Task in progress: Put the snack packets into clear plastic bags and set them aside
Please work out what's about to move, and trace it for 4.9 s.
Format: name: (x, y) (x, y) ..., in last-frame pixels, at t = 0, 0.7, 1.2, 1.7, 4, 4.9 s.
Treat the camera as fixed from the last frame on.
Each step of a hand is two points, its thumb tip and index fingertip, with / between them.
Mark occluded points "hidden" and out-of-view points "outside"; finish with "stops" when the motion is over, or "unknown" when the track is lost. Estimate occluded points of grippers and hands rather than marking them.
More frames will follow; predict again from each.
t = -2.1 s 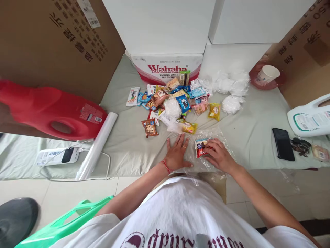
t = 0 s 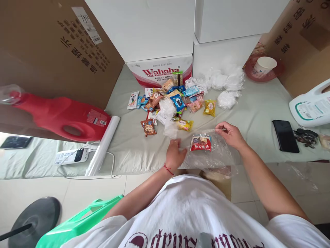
red and blue snack packet stack: (201, 143) (201, 143) (203, 143) (206, 143) (191, 143) (196, 144)
clear plastic sheet: (207, 152) (201, 149) (205, 151) (202, 154) (188, 149) (191, 156)
left hand: (185, 148)/(183, 140) (164, 141)/(167, 137) (195, 145)/(201, 142) (205, 142)/(205, 139) (165, 158)/(169, 154) (190, 150)/(198, 150)
right hand: (215, 129)/(216, 130) (220, 130)/(217, 122) (202, 128)/(200, 129) (202, 127)/(200, 128) (192, 150)/(190, 149) (201, 160)/(194, 156)

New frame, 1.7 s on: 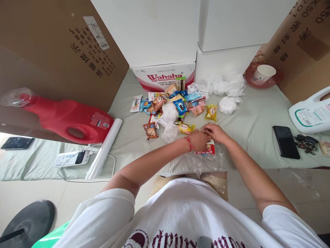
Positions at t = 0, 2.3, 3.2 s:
red and blue snack packet stack: (208, 147) (193, 147) (198, 148)
clear plastic sheet: (204, 158) (190, 153) (192, 160)
left hand: (207, 147)/(207, 143) (167, 162)/(172, 158) (191, 154)/(200, 154)
right hand: (203, 131)/(202, 132) (194, 154)/(191, 153) (203, 164)/(196, 160)

